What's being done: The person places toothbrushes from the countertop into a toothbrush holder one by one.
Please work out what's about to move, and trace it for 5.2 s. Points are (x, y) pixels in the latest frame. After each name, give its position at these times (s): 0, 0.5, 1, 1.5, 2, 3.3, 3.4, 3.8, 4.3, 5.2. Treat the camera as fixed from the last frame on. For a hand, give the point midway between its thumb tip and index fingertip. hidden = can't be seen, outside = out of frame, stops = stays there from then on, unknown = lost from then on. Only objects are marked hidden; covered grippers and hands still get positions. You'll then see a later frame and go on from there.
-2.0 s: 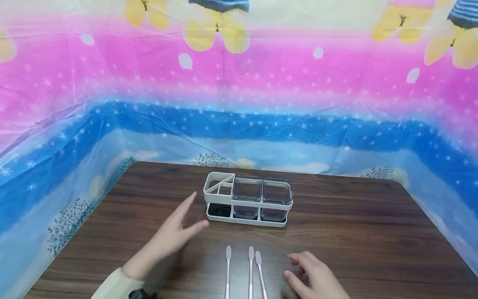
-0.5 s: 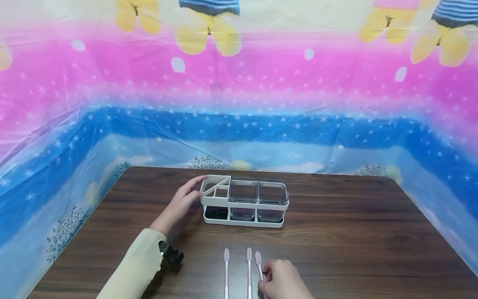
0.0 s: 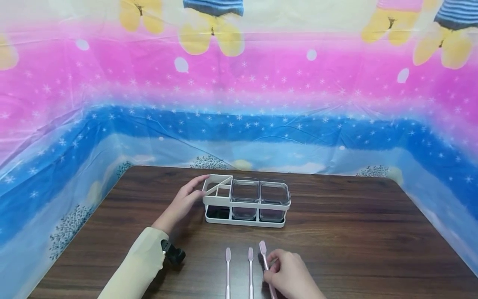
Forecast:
pink toothbrush: (267, 272) (278, 239) (263, 178) (245, 157) (233, 157) (224, 185) (224, 185) (222, 187) stops
right hand: (261, 263) (270, 213) (259, 157) (242, 139) (229, 142) (218, 172) (219, 173) (217, 175) (215, 175) (235, 172)

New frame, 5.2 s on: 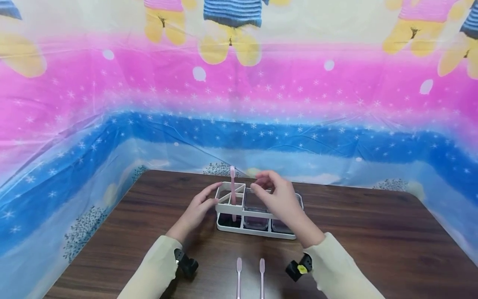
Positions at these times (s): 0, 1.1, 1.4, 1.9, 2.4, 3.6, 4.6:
pink toothbrush: (262, 282) (262, 282) (262, 282) (262, 288) (261, 287) (279, 256) (276, 171)
right hand: (249, 180) (263, 269) (257, 279) (255, 285) (253, 283) (269, 230) (274, 153)

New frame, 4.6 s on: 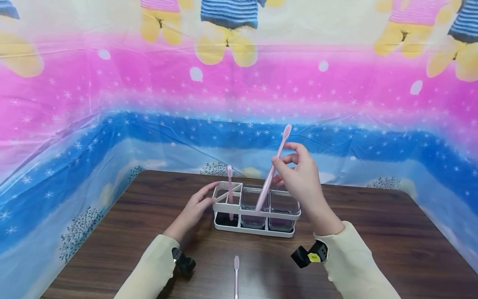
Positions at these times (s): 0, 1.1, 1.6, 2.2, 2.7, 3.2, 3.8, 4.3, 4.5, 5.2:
pink toothbrush: (273, 168) (250, 169) (243, 182) (239, 193) stops
right hand: (271, 151) (249, 156) (241, 170) (236, 180) (236, 182) (237, 182) (254, 175) (254, 211) (253, 229) (232, 280)

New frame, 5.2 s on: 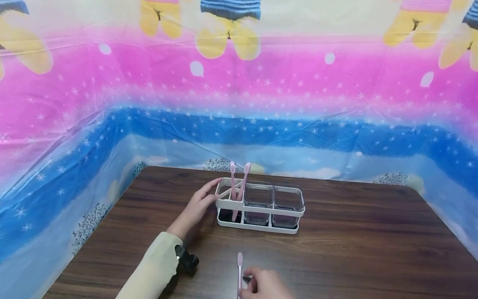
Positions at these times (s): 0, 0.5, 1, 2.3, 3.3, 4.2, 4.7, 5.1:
pink toothbrush: (240, 280) (239, 279) (237, 279) (268, 219) (265, 162) (247, 170) (241, 180) (239, 189)
right hand: (235, 278) (233, 279) (231, 278) (262, 197) (264, 148) (243, 161) (236, 170) (234, 179)

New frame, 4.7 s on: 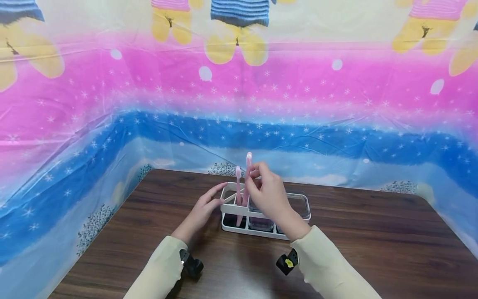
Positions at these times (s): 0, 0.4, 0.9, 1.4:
pink toothbrush: (247, 184) (245, 193) (244, 199) (245, 200)
right hand: (243, 174) (240, 183) (240, 190) (240, 193)

